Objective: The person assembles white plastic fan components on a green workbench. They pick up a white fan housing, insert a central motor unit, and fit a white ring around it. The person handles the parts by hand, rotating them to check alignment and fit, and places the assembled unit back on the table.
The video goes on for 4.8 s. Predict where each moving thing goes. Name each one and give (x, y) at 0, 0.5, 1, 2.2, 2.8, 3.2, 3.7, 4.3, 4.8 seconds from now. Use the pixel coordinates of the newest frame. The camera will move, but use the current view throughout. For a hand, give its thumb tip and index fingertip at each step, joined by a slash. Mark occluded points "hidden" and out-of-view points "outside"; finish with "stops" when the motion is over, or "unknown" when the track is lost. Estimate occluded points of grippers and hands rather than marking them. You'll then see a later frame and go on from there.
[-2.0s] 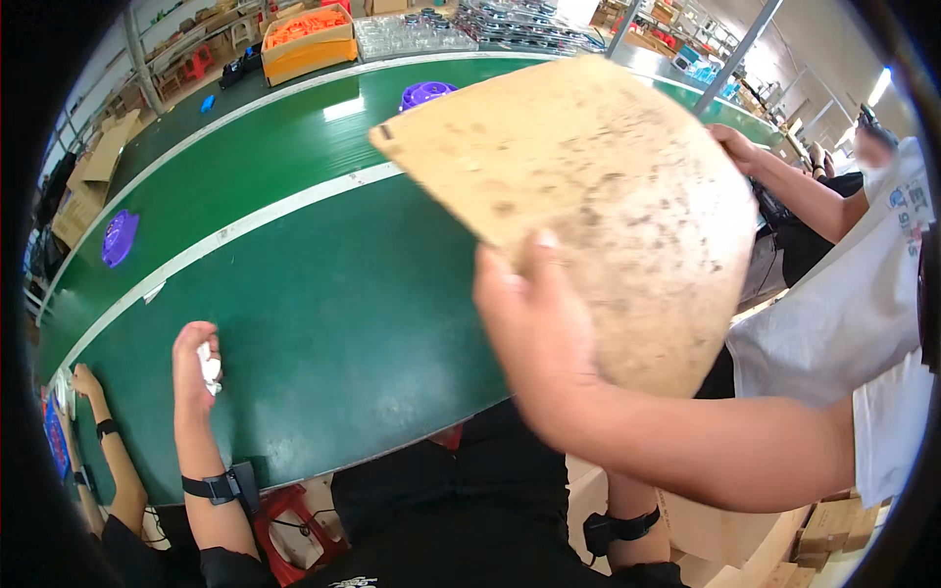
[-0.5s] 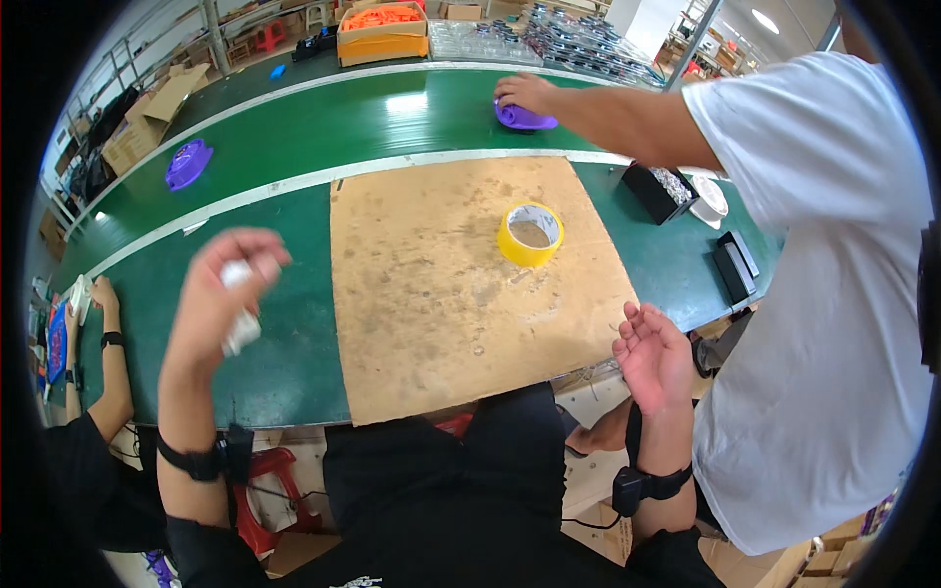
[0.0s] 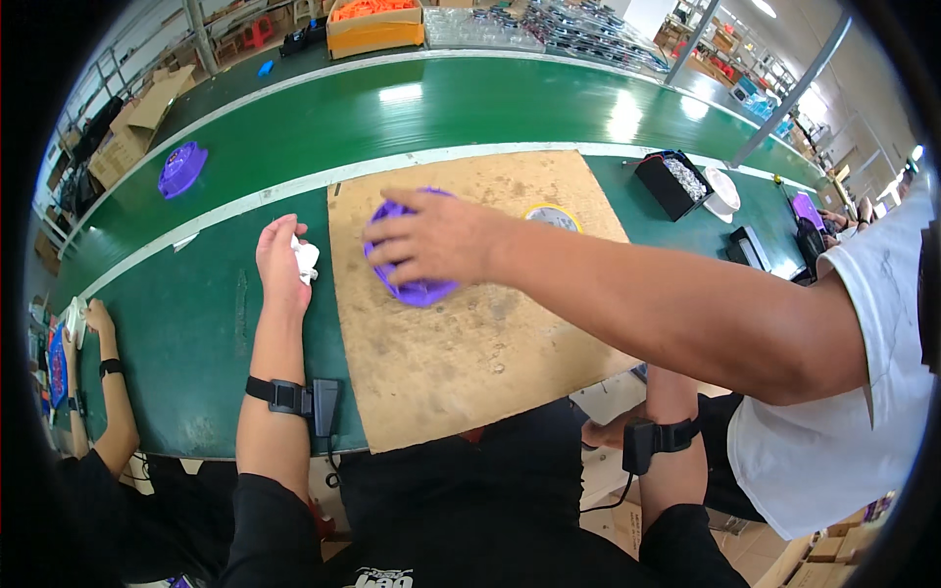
crumpled white tissue: (306, 260) (333, 266) (348, 272) (355, 270) (346, 270) (335, 274) (354, 274) (359, 272) (352, 275)
left hand: (283, 219)/(283, 220) (335, 248)/(336, 218) (391, 307)/(348, 222) (408, 299)/(376, 223) (391, 296)/(367, 226) (383, 296)/(362, 227) (398, 296)/(374, 226) (400, 292)/(378, 223) (398, 308)/(369, 221)
right hand: (418, 267)/(389, 277) (629, 194)/(619, 187) (622, 207)/(617, 208) (625, 208)/(621, 209) (609, 205)/(610, 210) (606, 199)/(603, 205) (621, 209)/(616, 211) (622, 209)/(618, 210) (596, 211)/(594, 204)

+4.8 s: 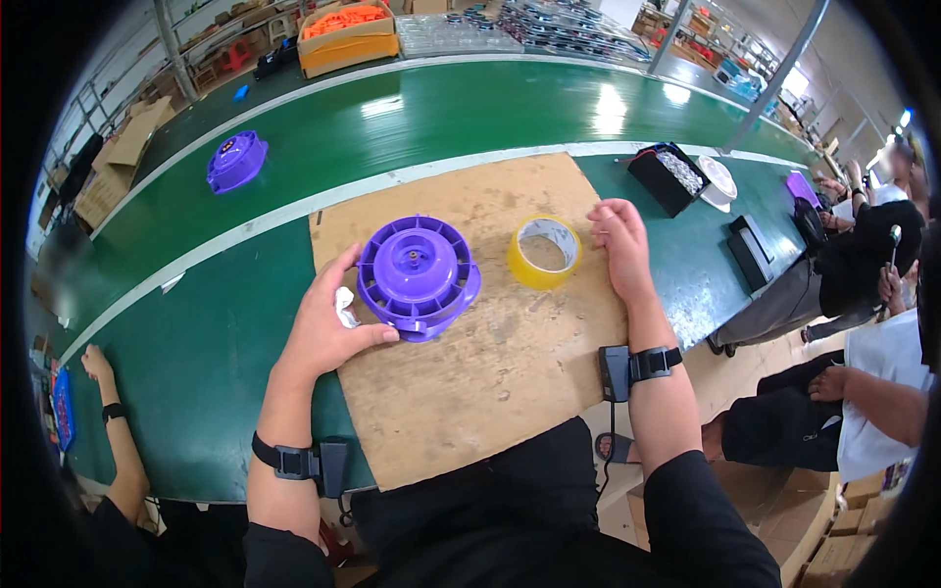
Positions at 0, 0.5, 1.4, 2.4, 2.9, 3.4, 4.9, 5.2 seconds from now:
yellow tape roll: (544, 251) (556, 238) (591, 212) (585, 212) (585, 212) (585, 212) (585, 212) (598, 217)
left hand: (398, 337)/(359, 246) (396, 338)/(355, 240) (400, 330)/(365, 248) (356, 318)/(341, 251) (352, 309)/(352, 242) (354, 295)/(361, 265) (352, 296)/(356, 279) (366, 293)/(367, 278)
right hand: (602, 214)/(599, 207) (558, 260)/(576, 201) (613, 234)/(608, 211) (625, 277)/(607, 263) (425, 302)/(389, 305) (645, 218)/(657, 204) (616, 234)/(620, 222) (627, 235)/(631, 227)

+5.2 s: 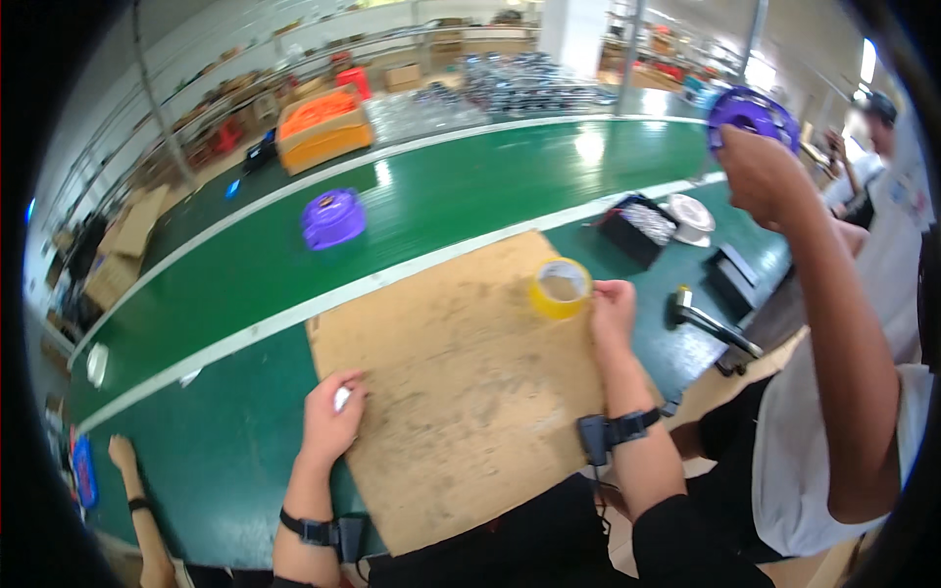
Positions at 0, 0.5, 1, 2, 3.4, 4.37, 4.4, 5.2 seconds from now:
crumpled white tissue: (343, 397) (331, 415) (320, 289) (331, 251) (349, 371) (340, 404) stops
yellow tape roll: (560, 288) (552, 287) (550, 286) (552, 284) (544, 280) hidden hidden (524, 253)
purple fan housing: (334, 219) (334, 219) (334, 219) (375, 196) (627, 147) stops
left hand: (358, 392)/(358, 378) (317, 368)/(320, 352) (334, 247)/(305, 233) (347, 226)/(333, 223) (372, 356)/(355, 323) (351, 386)/(337, 352) (351, 385)/(338, 351) (358, 379)/(348, 356)
right hand: (596, 294)/(599, 286) (593, 298)/(596, 285) (590, 300)/(591, 288) (586, 307)/(587, 294) (453, 369)/(414, 342) (456, 289)/(411, 288) (467, 265)/(427, 268) (520, 234)/(508, 210)

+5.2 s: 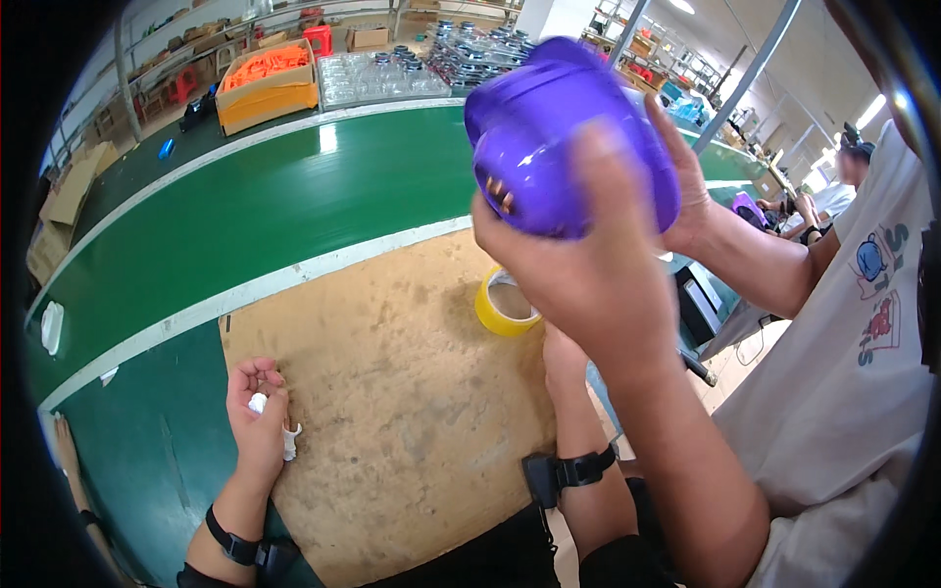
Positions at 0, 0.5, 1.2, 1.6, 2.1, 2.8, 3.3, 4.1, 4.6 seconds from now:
crumpled white tissue: (269, 417) (267, 418) (269, 417) (267, 415) (268, 415) (268, 417) (268, 414) (260, 410) (241, 377)
yellow tape roll: (509, 300) (509, 300) hidden hidden hidden (499, 298) (500, 298) (497, 296) (487, 293)
left hand: (281, 391)/(269, 363) (280, 393)/(268, 368) (282, 392)/(274, 369) (280, 391)/(273, 370) (281, 390)/(273, 369) (281, 391)/(274, 369) (282, 391)/(275, 370) (268, 374)/(264, 358) (263, 368)/(257, 353)
right hand: (491, 250)/(482, 219) (550, 263)/(553, 242) unknown

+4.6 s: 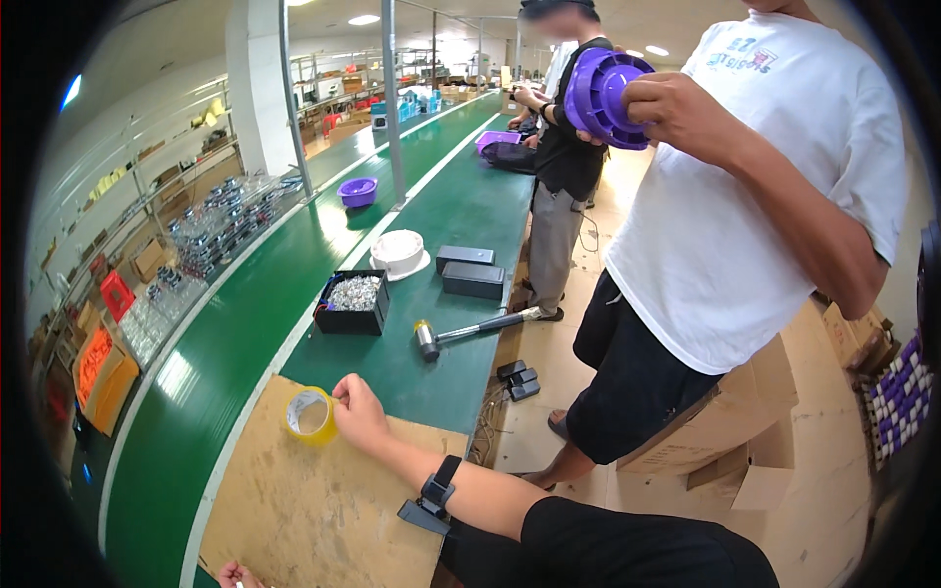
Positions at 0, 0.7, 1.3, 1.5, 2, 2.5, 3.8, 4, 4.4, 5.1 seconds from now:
crumpled white tissue: (240, 584) (247, 586) outside outside outside outside (273, 584) (252, 581) outside (255, 579)
yellow tape roll: (312, 416) (315, 415) (315, 415) (311, 415) (327, 415) (323, 413) (338, 391) (339, 389) (340, 396) (324, 416)
right hand: (341, 402)/(342, 392) (341, 404)/(341, 394) (343, 401)/(343, 392) (341, 402)/(340, 392) (355, 397)/(352, 380) (351, 406)/(345, 391) (363, 379)/(360, 371) (365, 377)/(361, 370) (366, 385)/(366, 378) (356, 408)/(352, 398)

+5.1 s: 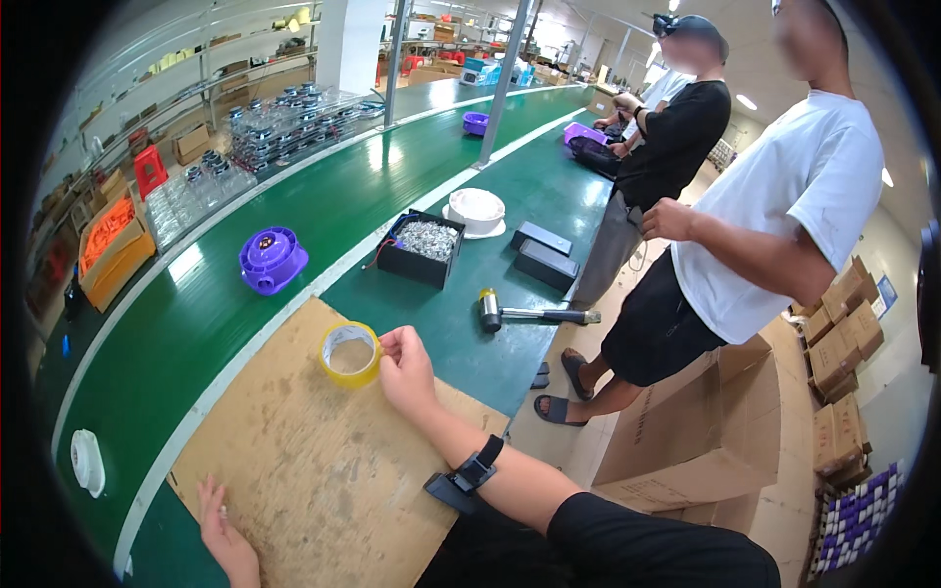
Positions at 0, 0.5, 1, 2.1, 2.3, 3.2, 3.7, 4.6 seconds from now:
crumpled white tissue: (223, 512) (201, 529) (182, 544) (181, 544) hidden hidden hidden hidden
yellow tape roll: (351, 354) (363, 338) (376, 332) (360, 344) (366, 338) (372, 341) (370, 345) (299, 379)
white fan housing: (87, 462) (87, 462) (87, 462) (87, 462) (87, 462) (95, 423) (99, 417) (199, 464)
left hand: (220, 508)/(218, 491) (180, 482)/(202, 502) (142, 524)/(131, 513) (141, 505)/(139, 505) (130, 489)/(122, 499) (126, 418)/(87, 432) (125, 411)/(92, 416) (268, 507)/(184, 441)
right hand: (389, 355)/(388, 343) (392, 331)/(394, 326) (413, 331)/(411, 319) (392, 339)/(393, 328) (403, 336)/(400, 326) (410, 340)/(405, 327) (408, 341)/(402, 328) (323, 399)/(317, 378)

